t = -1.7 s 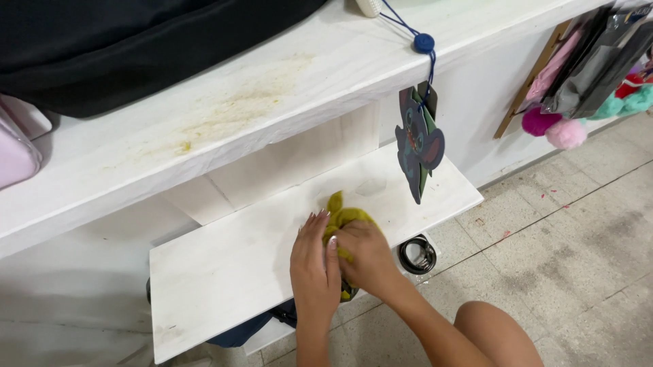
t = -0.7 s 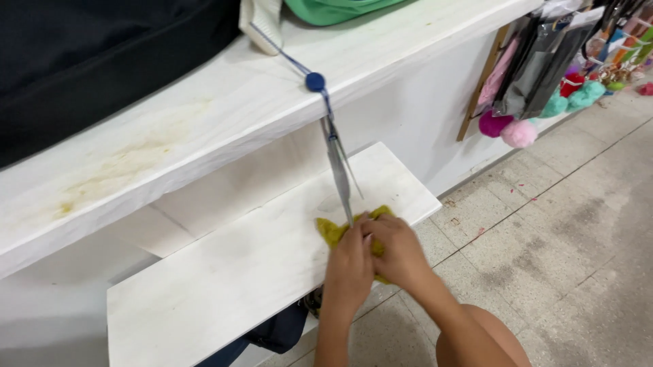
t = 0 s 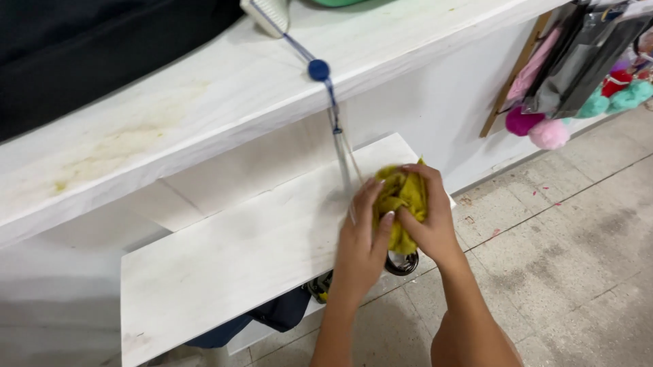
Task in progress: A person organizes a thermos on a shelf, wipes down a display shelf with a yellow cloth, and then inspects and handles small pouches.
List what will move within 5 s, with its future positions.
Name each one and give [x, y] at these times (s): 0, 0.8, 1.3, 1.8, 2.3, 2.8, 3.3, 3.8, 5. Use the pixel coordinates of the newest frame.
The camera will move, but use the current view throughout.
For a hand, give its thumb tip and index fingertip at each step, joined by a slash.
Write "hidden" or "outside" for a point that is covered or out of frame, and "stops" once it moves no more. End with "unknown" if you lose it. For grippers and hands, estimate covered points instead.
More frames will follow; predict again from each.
yellow cloth: [400, 204] [387, 209] [376, 228] [349, 252] [314, 274] [282, 264] [230, 271] [127, 337] [393, 220]
left hand: [389, 214]/[383, 182] [334, 222]/[333, 212] [310, 223]/[314, 207] [312, 222]/[321, 210] [275, 243]/[294, 229] [233, 263]/[244, 241] [216, 293]/[205, 263] [106, 351]/[105, 326] [368, 249]/[356, 218]
right hand: [405, 211]/[407, 169] [379, 216]/[384, 197] [365, 241]/[368, 212] [338, 266]/[344, 255] [306, 285]/[312, 280] [272, 273]/[274, 251] [232, 278]/[233, 259] [118, 342]/[130, 348] [380, 223]/[395, 205]

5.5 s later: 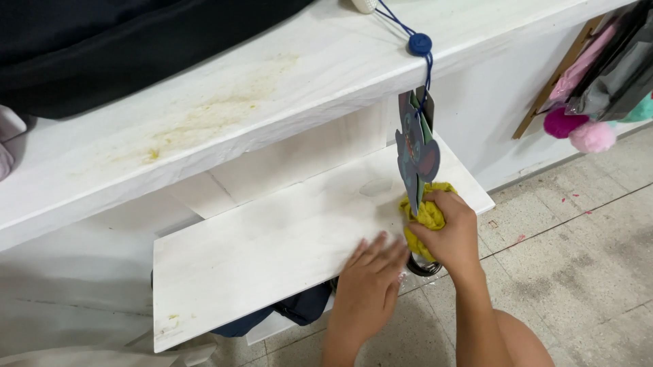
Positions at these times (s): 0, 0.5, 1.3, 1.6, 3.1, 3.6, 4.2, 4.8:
yellow cloth: [428, 215] [425, 218] [418, 214] [420, 216] [489, 225] [490, 229] [455, 234] [292, 280]
left hand: [400, 274]/[413, 247] [394, 262]/[386, 232] [397, 258]/[388, 227] [378, 250]/[365, 217] [415, 221]/[401, 193] [438, 236]/[430, 203] [406, 250]/[411, 242] [240, 281]/[237, 269]
right hand: [413, 226]/[422, 202] [412, 229]/[419, 205] [408, 223]/[419, 213] [410, 225]/[421, 217] [489, 221]/[499, 215] [496, 222]/[503, 213] [453, 229]/[462, 223] [285, 291]/[282, 273]

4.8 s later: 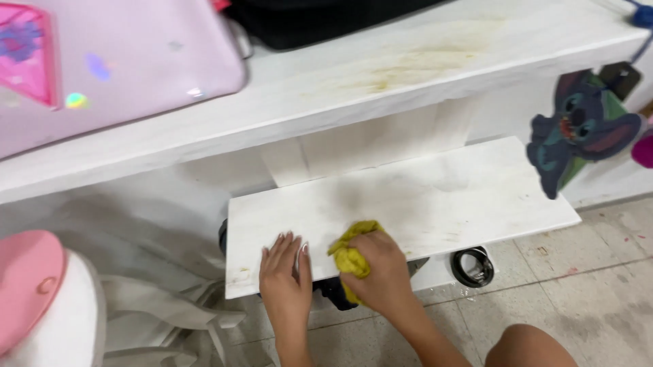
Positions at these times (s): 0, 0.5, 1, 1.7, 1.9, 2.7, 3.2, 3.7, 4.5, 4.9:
yellow cloth: [353, 259] [371, 262] [534, 240] hidden hidden hidden hidden hidden hidden hidden
left hand: [304, 250]/[302, 239] [358, 258]/[338, 222] [506, 252]/[483, 201] unknown
right hand: [344, 269]/[346, 251] [373, 268]/[372, 243] [483, 239]/[501, 236] unknown

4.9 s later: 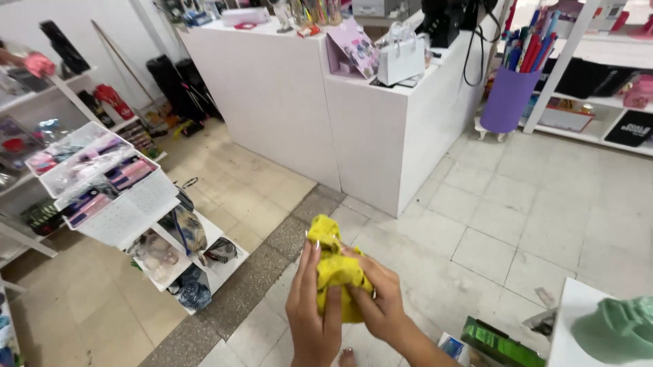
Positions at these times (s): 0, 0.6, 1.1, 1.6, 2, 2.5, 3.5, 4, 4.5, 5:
yellow cloth: [336, 270] [424, 100] [494, 34] outside outside [431, 12] outside hidden hidden hidden
left hand: [334, 284]/[317, 249] [412, 109]/[422, 99] [495, 49]/[491, 34] outside [465, 1]/outside [433, 30]/[425, 22] [449, 39]/[439, 28] [470, 100]/[463, 95] [414, 162]/[407, 162] [380, 282]/[376, 299]
right hand: [350, 280]/[343, 252] [430, 139]/[437, 120] [491, 64]/[503, 48] [485, 19]/[486, 2] [468, 12]/outside [430, 40]/[420, 31] [445, 46]/[435, 40] [474, 93]/[453, 95] [415, 151]/[390, 159] [396, 267]/[374, 296]

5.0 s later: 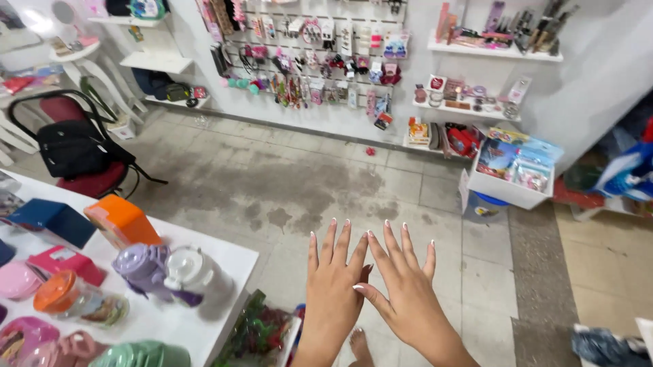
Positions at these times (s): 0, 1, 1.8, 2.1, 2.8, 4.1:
left hand: [368, 264]/[366, 235] [294, 58]/[286, 39] [224, 5]/outside outside outside outside
right hand: [356, 285]/[368, 234] [292, 58]/[288, 41] [222, 5]/outside outside outside outside

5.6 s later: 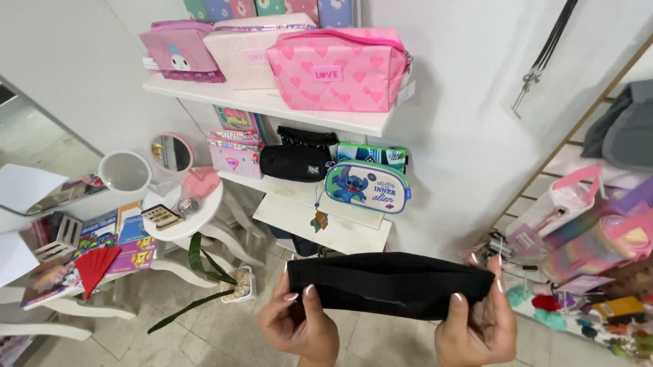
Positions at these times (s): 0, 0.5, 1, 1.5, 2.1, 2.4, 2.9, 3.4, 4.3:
flat black pouch with gray label: [388, 286] [356, 265] [363, 265] [361, 239] [363, 226] [362, 224] [362, 222] [365, 219] [361, 223]
left hand: [308, 291]/[291, 302] [315, 263]/[308, 267] [334, 259]/[330, 261] [338, 228]/[335, 227] [349, 223]/[345, 211] [353, 223]/[349, 207] [355, 225]/[353, 209] [364, 228]/[365, 213] [386, 255]/[390, 247]
right hand: [461, 292]/[499, 281] [396, 269]/[414, 258] [393, 269]/[404, 266] [388, 237]/[397, 233] [389, 221]/[398, 215] [381, 220]/[388, 214] [371, 227]/[382, 215] [364, 226]/[375, 211] [393, 255]/[398, 233]

